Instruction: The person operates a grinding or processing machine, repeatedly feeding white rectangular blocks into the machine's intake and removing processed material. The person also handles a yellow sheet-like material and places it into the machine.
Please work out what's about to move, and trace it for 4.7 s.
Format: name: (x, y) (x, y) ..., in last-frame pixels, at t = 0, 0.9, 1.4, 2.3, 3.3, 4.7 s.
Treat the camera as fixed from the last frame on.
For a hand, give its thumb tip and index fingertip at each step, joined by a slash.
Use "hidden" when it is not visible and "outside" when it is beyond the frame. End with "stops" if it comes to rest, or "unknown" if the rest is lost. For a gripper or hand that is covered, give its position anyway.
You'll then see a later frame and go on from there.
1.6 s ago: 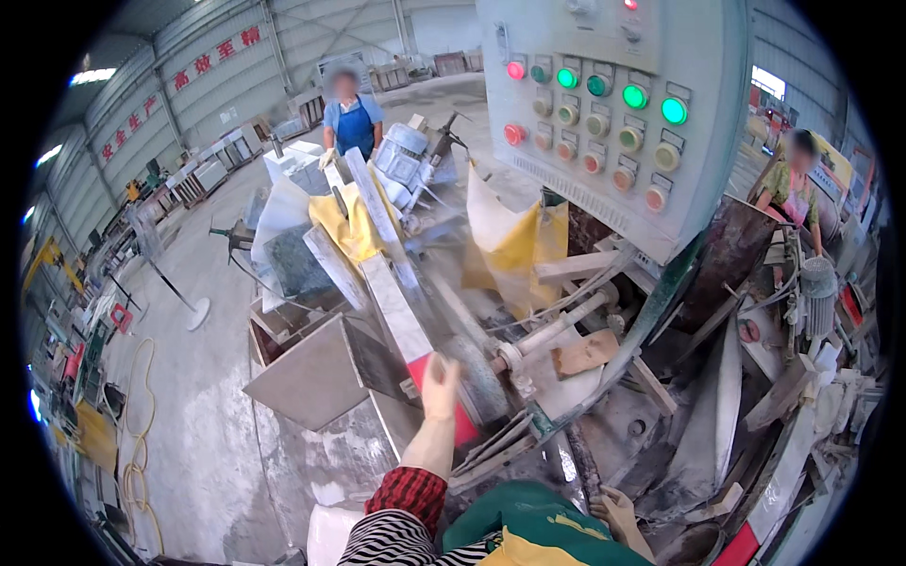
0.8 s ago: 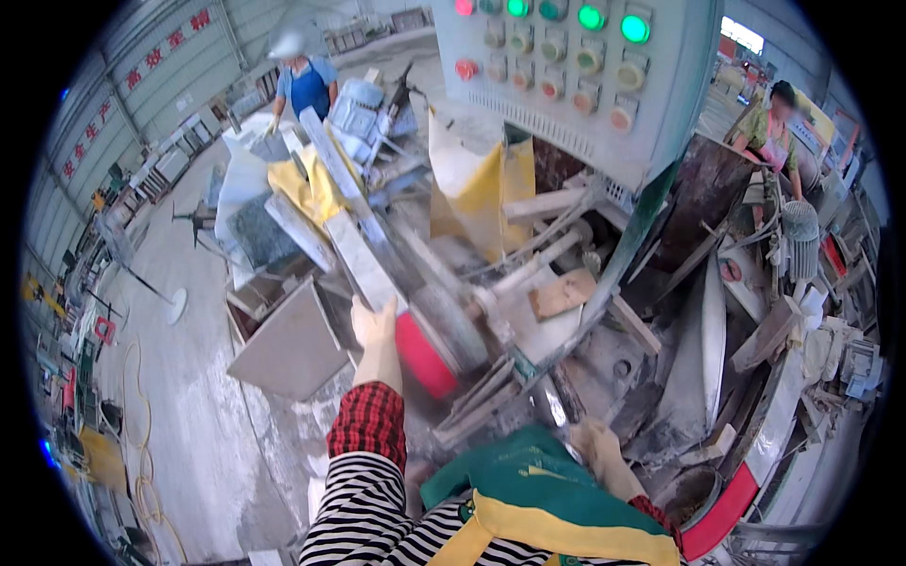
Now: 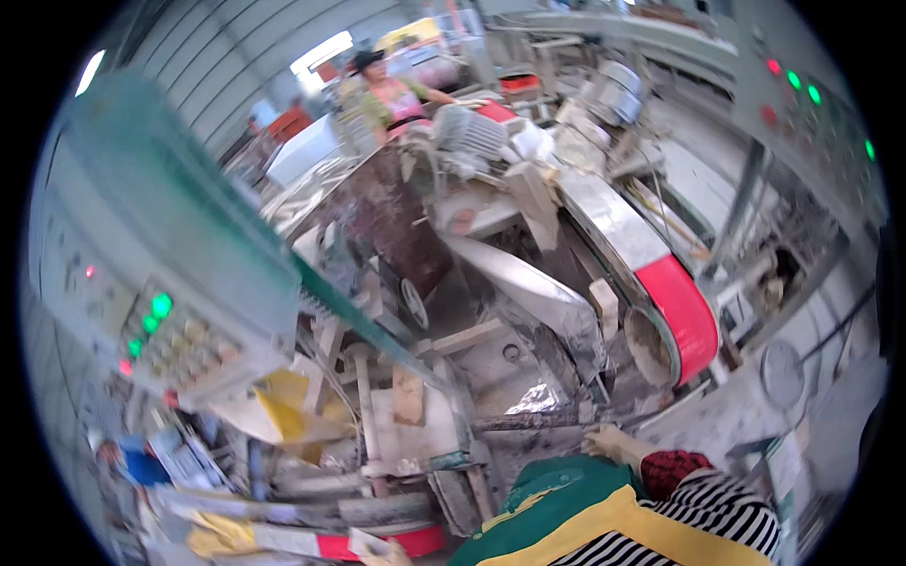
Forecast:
white rectangular stone tile: (371, 545) (665, 271) (649, 255) (649, 255) (649, 255) hidden
white rectangular stone tile: hidden hidden hidden hidden (385, 514) (665, 276)
left hand: (380, 538)/(355, 539) (479, 459)/(471, 445) (459, 472)/(454, 466) (356, 549)/(319, 529) (401, 523)/(383, 510) (440, 473)/(438, 467)
right hand: (583, 435)/(581, 435) (649, 285)/(674, 276) (672, 285)/(682, 277) (581, 429)/(581, 418) (506, 429)/(498, 423) (672, 286)/(672, 278)

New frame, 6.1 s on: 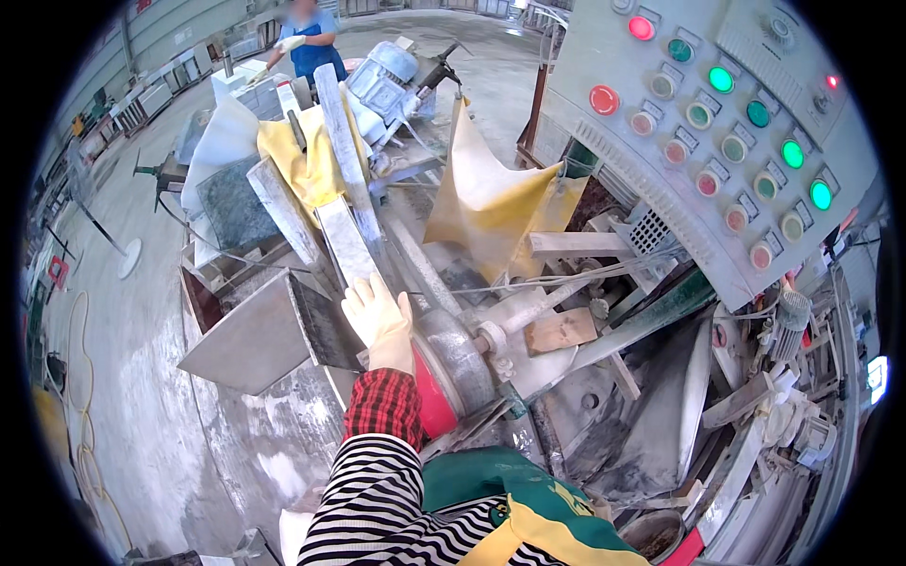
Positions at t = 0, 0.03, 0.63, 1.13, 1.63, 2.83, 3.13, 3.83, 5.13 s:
white rectangular stone tile: (364, 280) (363, 281) (369, 288) (376, 297) (418, 364) (692, 542) (692, 531) (702, 530) hidden
left hand: (401, 296)/(372, 274) (401, 296)/(372, 275) (403, 302)/(372, 286) (405, 320)/(378, 302) (441, 388)/(424, 359) (420, 353)/(405, 333) (418, 369)/(415, 347) (428, 365)/(413, 333) (446, 363)/(436, 336)

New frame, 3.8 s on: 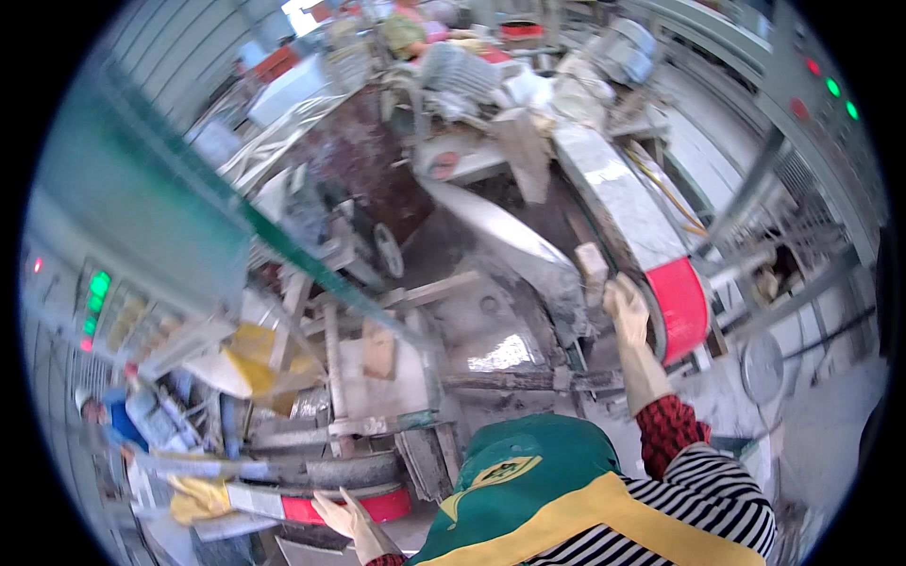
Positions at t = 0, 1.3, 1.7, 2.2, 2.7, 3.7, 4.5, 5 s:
left hand: (342, 490)/(314, 491) (335, 484)/(312, 482) (346, 485)/(318, 483) (353, 485)/(323, 482) (360, 488)/(331, 482) (377, 490)/(345, 481) (393, 493)/(359, 482) (400, 492)/(367, 481)
right hand: (618, 294)/(621, 280) (551, 394)/(544, 381) (602, 387)/(600, 379) (540, 373)/(532, 360) (567, 402)/(561, 390) (590, 409)/(582, 401) (584, 416)/(577, 407) (578, 424)/(570, 414)

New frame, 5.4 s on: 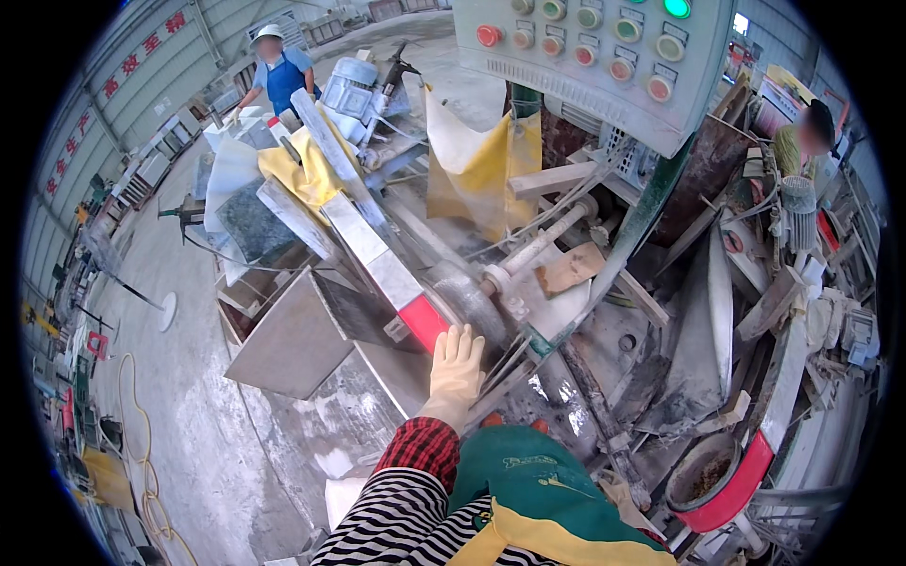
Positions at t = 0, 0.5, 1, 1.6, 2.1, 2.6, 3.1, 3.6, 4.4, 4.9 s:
white rectangular stone tile: (396, 283) (396, 283) (396, 283) (396, 283) (396, 283) (396, 283) (451, 298) (738, 417) (757, 432) hidden
left hand: (482, 374)/(480, 338) (484, 380)/(483, 345) (484, 385)/(483, 353) (498, 387)/(499, 357) (484, 345)/(492, 310) (491, 344)/(493, 314) (488, 360)/(491, 333) (475, 329)/(459, 296) (449, 341)/(437, 304) (481, 359)/(478, 325)
right hand: (597, 479)/(600, 470) (597, 479)/(599, 469) (598, 479)/(600, 467) (597, 481)/(599, 469) (598, 475)/(599, 464) (465, 331)/(470, 297) (455, 317)/(452, 288) (734, 414)/(740, 414) (753, 447)/(758, 453) (645, 355)/(651, 342)

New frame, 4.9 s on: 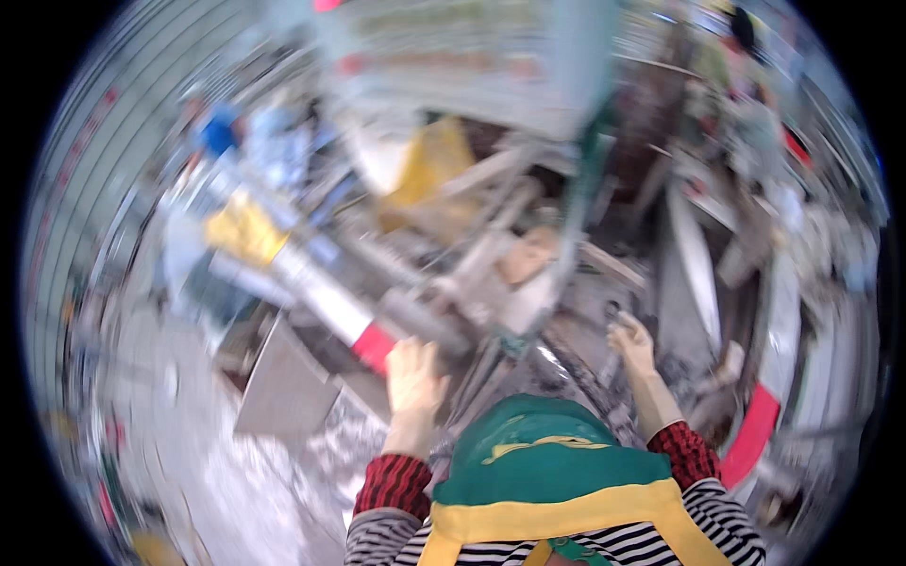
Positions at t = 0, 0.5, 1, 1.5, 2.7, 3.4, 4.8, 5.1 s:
white rectangular stone tile: (348, 318) (353, 329) (349, 330) (450, 341) (679, 341) (777, 387) (788, 372) (788, 372)
white rectangular stone tile: hidden hidden hidden hidden hidden (343, 307) (354, 328) (415, 345)
left hand: (447, 378)/(434, 347) (451, 385)/(436, 354) (432, 380)/(433, 365) (445, 330)/(460, 326) (635, 335)/(631, 315) (433, 315)/(416, 293) (369, 325)/(346, 319) (426, 360)/(399, 328)
right hand: (618, 332)/(623, 315) (372, 341)/(370, 311) (376, 353)/(366, 312) (477, 363)/(475, 322) (668, 361)/(656, 336) (754, 389)/(763, 394) (606, 366)/(609, 355) (518, 353)/(511, 340)

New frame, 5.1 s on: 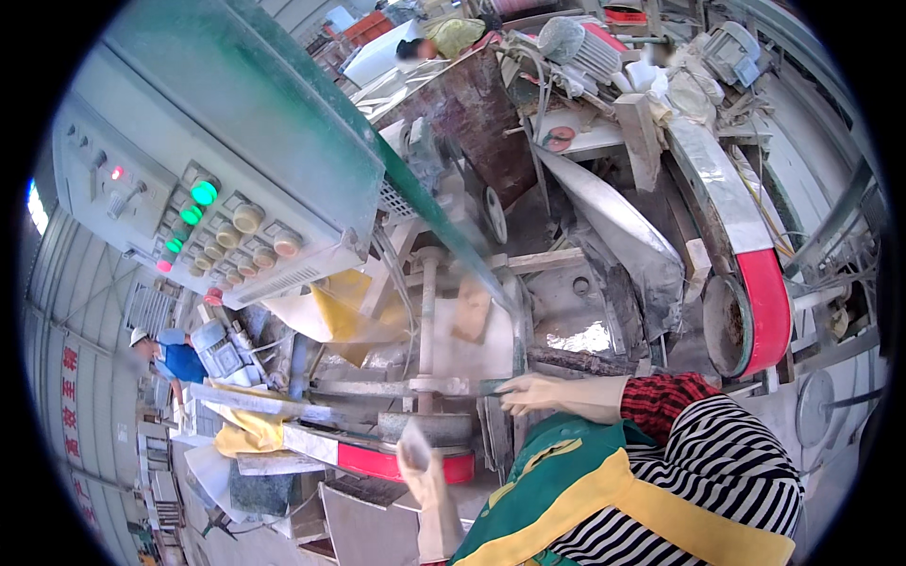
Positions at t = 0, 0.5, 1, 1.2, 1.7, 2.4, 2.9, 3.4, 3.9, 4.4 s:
white rectangular stone tile: (415, 449) (513, 374) (546, 351) (558, 350) (608, 340) (752, 255) (755, 246) stops
white rectangular stone tile: hidden hidden hidden hidden hidden (344, 452) (344, 452) (336, 452) (377, 463) (517, 362)
left hand: (437, 452)/(401, 440) (497, 383)/(501, 379) (522, 358)/(534, 362) (540, 365)/(543, 363) (578, 364)/(574, 353) (413, 449)/(384, 442) (387, 443)/(351, 444) (360, 438)/(338, 446) (391, 447)/(369, 457) (525, 408)/(491, 375)
right hand: (504, 400)/(496, 391) (529, 385)/(514, 348) (562, 366)/(556, 331) (573, 380)/(562, 343) (617, 361)/(604, 337) (740, 264)/(748, 262) (738, 265)/(745, 257) (674, 345)/(675, 332) (606, 361)/(605, 347) (515, 384)/(514, 352)

